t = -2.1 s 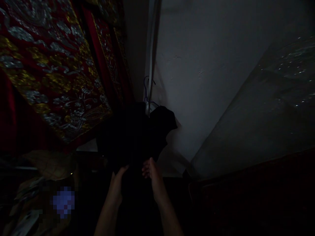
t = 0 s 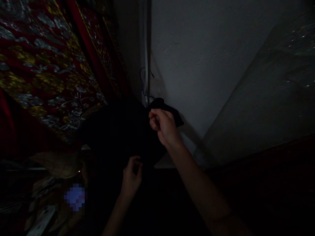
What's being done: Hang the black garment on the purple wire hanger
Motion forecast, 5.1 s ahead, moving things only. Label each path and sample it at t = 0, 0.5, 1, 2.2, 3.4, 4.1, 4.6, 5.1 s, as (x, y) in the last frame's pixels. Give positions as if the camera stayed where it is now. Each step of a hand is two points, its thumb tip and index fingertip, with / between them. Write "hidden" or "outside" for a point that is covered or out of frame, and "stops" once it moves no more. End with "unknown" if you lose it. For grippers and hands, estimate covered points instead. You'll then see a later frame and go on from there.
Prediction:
black garment: (125, 154) (138, 162) (129, 161) (152, 190) (135, 170) (140, 160) (140, 156) (147, 149)
purple wire hanger: (145, 98) (145, 98) (145, 98) (145, 98) (154, 108) (145, 100) (141, 97) (127, 96)
left hand: (143, 164)/(141, 159) (144, 118)/(146, 119) (78, 141)/(86, 142) (152, 168)/(150, 174) (119, 139)/(115, 145) (112, 108)/(116, 106) (123, 108)/(124, 98) (127, 103)/(123, 105)
right hand: (153, 110)/(152, 118) (149, 118)/(148, 128) (145, 156)/(144, 165) (177, 143)/(166, 135) (161, 126)/(164, 131) (182, 111)/(182, 113) unknown

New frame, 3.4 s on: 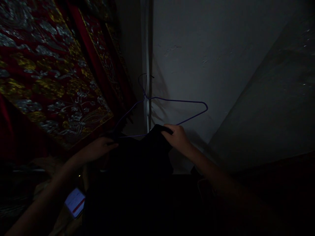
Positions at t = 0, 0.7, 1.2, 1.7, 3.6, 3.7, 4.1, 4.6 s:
black garment: (135, 177) (140, 167) (141, 162) (147, 155) (135, 165) (136, 168) (136, 172) (141, 162)
purple wire hanger: (155, 111) (146, 103) (141, 100) (128, 100) (153, 103) stops
left hand: (119, 143)/(115, 149) (113, 111)/(117, 109) (124, 112)/(125, 102) (128, 106)/(124, 108) (130, 183)/(136, 183) unknown
right hand: (162, 130)/(166, 136) (185, 115)/(185, 117) unknown

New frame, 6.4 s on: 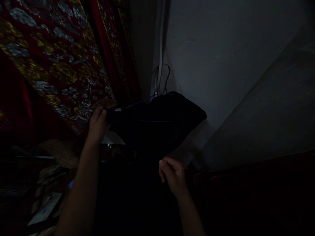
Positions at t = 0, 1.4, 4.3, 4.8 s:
black garment: (140, 164) (170, 193) (153, 157) (175, 164)
purple wire hanger: (155, 98) (155, 98) (166, 96) (177, 73)
right hand: (160, 159)/(162, 174) (181, 155)/(187, 163) (224, 113)/(214, 114) unknown

